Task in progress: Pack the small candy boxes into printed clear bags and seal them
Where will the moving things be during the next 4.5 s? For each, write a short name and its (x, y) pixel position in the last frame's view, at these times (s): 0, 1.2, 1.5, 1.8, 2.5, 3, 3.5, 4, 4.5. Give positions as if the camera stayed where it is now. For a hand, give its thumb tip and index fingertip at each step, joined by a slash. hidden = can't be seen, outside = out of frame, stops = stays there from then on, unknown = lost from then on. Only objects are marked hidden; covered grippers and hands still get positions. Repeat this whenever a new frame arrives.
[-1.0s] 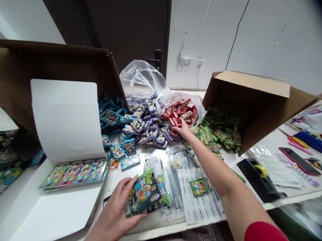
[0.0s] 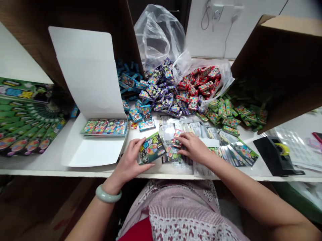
printed clear bag with green and black design: (152, 148) (166, 151) (163, 149) (162, 150) (158, 144) (158, 146) (154, 146) (157, 146) (158, 153)
red candy box: (177, 139) (180, 149) (175, 146) hidden hidden hidden hidden hidden hidden
purple candy box: hidden hidden hidden hidden (181, 106) (191, 107) (183, 129) (186, 138) (172, 152)
left hand: (152, 161)/(147, 138) (164, 164)/(162, 137) (160, 161)/(160, 137) (160, 162)/(158, 137) (157, 156)/(154, 131) (155, 156)/(154, 134) (154, 158)/(150, 135) (154, 158)/(154, 136) (174, 170)/(171, 137)
right hand: (179, 146)/(176, 137) (182, 161)/(181, 133) (180, 147)/(175, 131) (181, 134)/(179, 123) (183, 113)/(184, 107) (193, 101)/(192, 106) (188, 131)/(186, 128) (196, 138)/(190, 139) (183, 154)/(176, 142)

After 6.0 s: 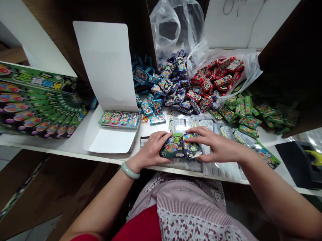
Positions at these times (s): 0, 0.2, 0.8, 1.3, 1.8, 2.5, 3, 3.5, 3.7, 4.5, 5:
printed clear bag with green and black design: (173, 147) (176, 145) (169, 149) (163, 144) (174, 138) (178, 139) (178, 160) (178, 167) (177, 167) (176, 170) (178, 165)
blue candy box: (157, 119) (157, 119) (157, 119) (156, 114) (198, 125) (188, 134) hidden hidden hidden hidden hidden
left hand: (172, 163)/(173, 134) (175, 163)/(175, 134) (171, 168)/(169, 134) (165, 162)/(158, 129) (175, 151)/(172, 126) (176, 152)/(174, 127) (172, 149)/(167, 132) (170, 143)/(170, 146) (171, 145)/(172, 142) (171, 153)/(173, 149) (170, 145)/(170, 144)
right hand: (200, 156)/(185, 142) (195, 152)/(183, 137) (180, 122)/(178, 119) (159, 116)/(158, 115) (202, 128)/(202, 112) (190, 137)/(187, 129) (194, 140)/(201, 125) (190, 146)/(191, 146) (188, 148)/(187, 144) (187, 152)/(187, 153) (219, 135)/(215, 132)

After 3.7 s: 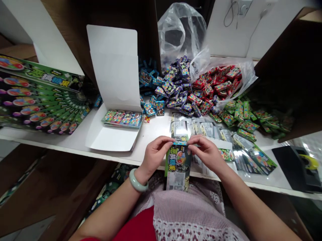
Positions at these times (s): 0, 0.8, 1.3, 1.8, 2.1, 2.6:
printed clear bag with green and black design: (179, 165) (178, 167) (180, 163) (182, 162) (186, 164) (180, 167)
left hand: (173, 143)/(174, 140) (173, 151)/(175, 147) (172, 143)/(172, 143) (174, 143)/(174, 141) (181, 145)/(180, 144) (181, 147)/(180, 146)
right hand: (189, 147)/(189, 143) (189, 151)/(188, 152) (219, 136)/(214, 134) (229, 138)/(229, 140) (220, 139)/(220, 142) (183, 142)/(185, 144)

